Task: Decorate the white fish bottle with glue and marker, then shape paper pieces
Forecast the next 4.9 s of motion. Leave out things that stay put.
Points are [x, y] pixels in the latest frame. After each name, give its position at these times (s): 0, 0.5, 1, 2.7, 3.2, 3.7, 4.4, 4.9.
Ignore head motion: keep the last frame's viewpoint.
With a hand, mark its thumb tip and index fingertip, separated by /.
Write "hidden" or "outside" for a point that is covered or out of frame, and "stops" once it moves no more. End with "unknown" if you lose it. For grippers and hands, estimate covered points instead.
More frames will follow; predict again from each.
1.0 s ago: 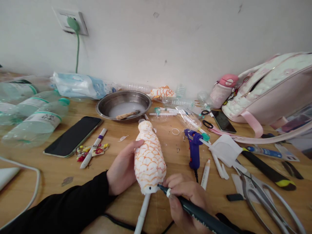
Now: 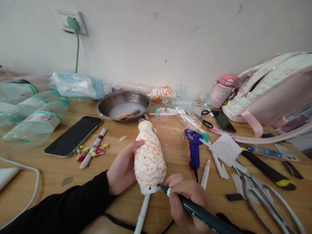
white fish bottle with orange scales: [149, 158] [149, 158] [150, 158] [148, 150] [149, 152] [144, 154] [144, 162] [141, 162]
dark acrylic marker: [197, 212] [197, 212] [197, 208] hidden [261, 218] [219, 220] [183, 175] [183, 177]
dark marker cap: [235, 197] [235, 197] [235, 197] hidden [235, 198] [193, 198] [168, 155] [163, 156]
left hand: [146, 144]/[156, 146] [147, 144]/[156, 145] [146, 144]/[155, 146] [143, 139]/[151, 137] [144, 141]/[154, 139] [138, 138]/[152, 138] [140, 140]/[157, 137] [139, 136]/[156, 138]
right hand: [170, 196]/[170, 194] [170, 196]/[171, 199] [177, 193]/[173, 195] unknown

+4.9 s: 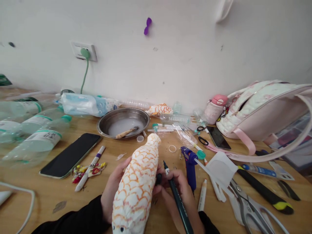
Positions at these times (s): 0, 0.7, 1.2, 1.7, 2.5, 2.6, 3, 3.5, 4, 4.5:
white fish bottle with orange scales: [137, 185] [136, 184] [138, 184] [137, 182] [140, 186] [139, 185] [139, 177] [140, 179] [139, 176] [135, 174]
dark acrylic marker: [178, 200] [175, 201] [176, 204] [201, 194] [184, 186] [185, 183] [176, 182] [172, 180] [171, 171] [172, 182]
left hand: [137, 158]/[153, 160] [135, 157]/[153, 160] [138, 158]/[153, 162] [137, 158]/[154, 158] [136, 159]/[155, 163] [136, 158]/[155, 164] [136, 157]/[150, 155] [138, 159]/[150, 156] [136, 158]/[149, 154] [133, 153]/[147, 149]
right hand: [159, 187]/[165, 180] [162, 186]/[162, 184] [163, 189]/[162, 186] [180, 185]/[174, 184] [165, 182]/[161, 181] [168, 181]/[164, 182] [167, 185]/[165, 193] [165, 182]/[161, 188] [167, 179]/[163, 182] [173, 191]/[163, 184]

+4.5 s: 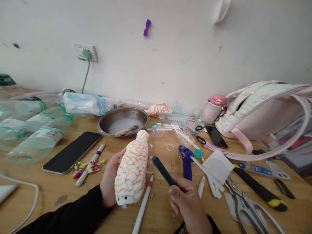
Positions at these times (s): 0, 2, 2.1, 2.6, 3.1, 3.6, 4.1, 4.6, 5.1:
white fish bottle with orange scales: [132, 169] [205, 135] [205, 134] [197, 135] stops
dark acrylic marker: [167, 177] [219, 125] [219, 125] [218, 149] [217, 181] [213, 212] [211, 199] stops
left hand: [131, 150]/[145, 146] [140, 155]/[145, 158] [141, 156]/[145, 159] [142, 157]/[145, 172] [142, 157]/[129, 184] [127, 149]/[123, 177] [141, 158]/[124, 172] [145, 173]/[134, 182] [145, 170]/[144, 177]

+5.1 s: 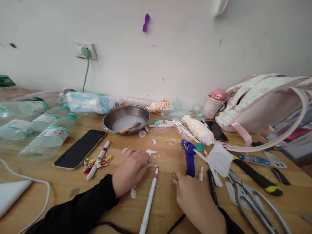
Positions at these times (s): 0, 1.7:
white paper sheet: [220, 159] [215, 155]
left hand: [151, 163]/[150, 169] [153, 164]/[148, 176]
right hand: [178, 180]/[177, 185] [218, 150]/[220, 149]

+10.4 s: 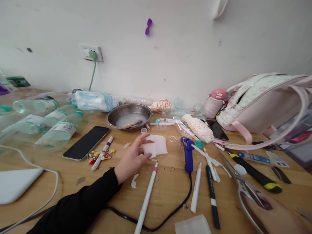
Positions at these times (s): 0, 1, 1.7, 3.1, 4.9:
small white paper piece: [193, 226] [193, 226] [157, 160] [162, 179] [160, 181]
large silver scissors: [246, 189] [239, 182] stops
left hand: [153, 154]/[150, 136] [150, 148]/[145, 140] [160, 162]/[153, 144] [167, 175]/[162, 163] unknown
right hand: [244, 190]/[251, 197] [192, 201]/[191, 208] [175, 172]/[173, 175] [166, 176]/[167, 179] [169, 180]/[168, 182]

